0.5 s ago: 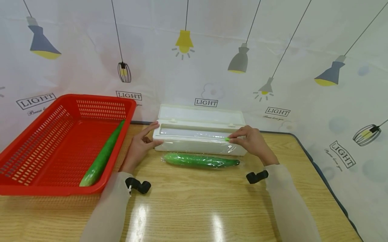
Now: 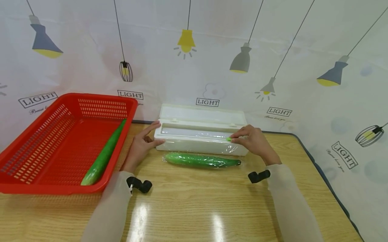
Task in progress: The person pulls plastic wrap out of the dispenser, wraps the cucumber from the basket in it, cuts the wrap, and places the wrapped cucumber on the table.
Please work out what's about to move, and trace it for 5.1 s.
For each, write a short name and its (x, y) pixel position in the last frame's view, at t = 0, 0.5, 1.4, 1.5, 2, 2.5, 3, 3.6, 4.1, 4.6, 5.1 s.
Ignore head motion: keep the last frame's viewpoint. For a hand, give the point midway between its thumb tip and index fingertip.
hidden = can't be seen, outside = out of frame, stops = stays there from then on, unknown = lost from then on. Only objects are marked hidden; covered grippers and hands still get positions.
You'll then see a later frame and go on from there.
small green slide cutter tab: (229, 139) (230, 139) (238, 140) (239, 140) (242, 140) (244, 141) (244, 141) (246, 141) (250, 141) stops
right hand: (230, 139) (230, 139) (239, 139) (239, 139) (242, 140) (243, 140) (244, 140) (247, 140) (250, 140) (257, 140) (259, 149)

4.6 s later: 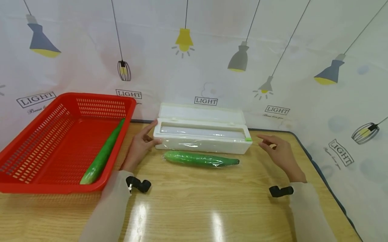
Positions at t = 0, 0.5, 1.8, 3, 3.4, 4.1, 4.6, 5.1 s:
green cucumber in clear plastic wrap: (201, 159) (201, 159) (198, 167) (194, 179) (194, 187) (195, 196) (195, 194) (195, 193)
left hand: (162, 130) (162, 128) (161, 152) (159, 159) (159, 169) (160, 181) (165, 185) (166, 189)
right hand: (255, 139) (257, 147) (237, 169) (232, 174) (233, 180) (234, 189) stops

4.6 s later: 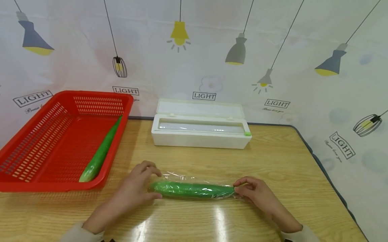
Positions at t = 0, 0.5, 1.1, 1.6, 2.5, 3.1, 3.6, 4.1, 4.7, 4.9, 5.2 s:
green cucumber in clear plastic wrap: (193, 190) (194, 189) (193, 193) (195, 189) (195, 184) (194, 181) (195, 181) (197, 181) (197, 172) stops
left hand: (164, 182) (165, 185) (166, 184) (165, 180) (164, 177) (165, 177) (166, 176) (164, 177) (165, 166) (167, 163) (162, 163)
right hand: (233, 184) (232, 185) (232, 188) (233, 183) (232, 185) (232, 183) (231, 184) (231, 179) (233, 167) (233, 165) (230, 164)

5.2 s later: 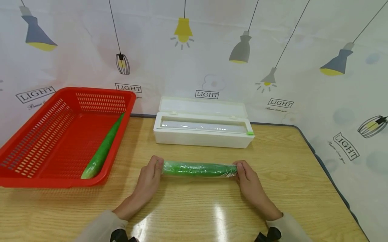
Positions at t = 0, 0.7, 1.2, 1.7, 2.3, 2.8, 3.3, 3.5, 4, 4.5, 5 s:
left hand: (164, 161) (164, 167) (179, 169) (180, 171) (185, 173) (180, 169) (176, 167) stops
right hand: (232, 163) (229, 171) (239, 164) (232, 167) (235, 162) (233, 166) (239, 162) (240, 161) (239, 161) (241, 160) (240, 158)

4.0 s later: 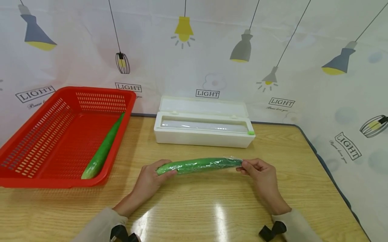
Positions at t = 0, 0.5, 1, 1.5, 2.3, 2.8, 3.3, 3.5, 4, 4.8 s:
green cucumber in clear plastic wrap: (200, 165) (200, 165) (199, 165) (200, 166) (203, 173) (201, 169) (201, 173) (201, 175) (201, 182) (202, 184)
left hand: (177, 166) (177, 167) (175, 165) (177, 166) (182, 171) (176, 162) (180, 167) (173, 164) (176, 174) (174, 176)
right hand: (240, 161) (242, 160) (241, 157) (236, 161) (238, 166) (236, 165) (237, 170) (231, 172) (235, 174) (235, 177)

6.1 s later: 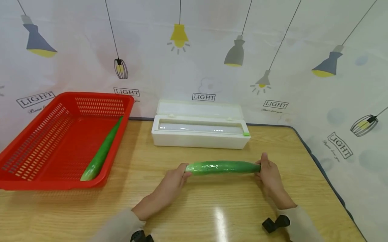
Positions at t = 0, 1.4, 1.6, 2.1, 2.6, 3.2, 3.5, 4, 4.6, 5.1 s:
green cucumber in clear plastic wrap: (224, 167) (272, 166) (271, 164) (270, 162) (283, 160) stops
left hand: (193, 170) (242, 168) (242, 164) (239, 159) (246, 163) (243, 164) (240, 166) (229, 153) (181, 123) (165, 122)
right hand: (257, 157) (297, 158) (291, 154) (265, 153) (275, 152) (275, 151) (272, 151) (264, 149) (253, 137) (244, 128)

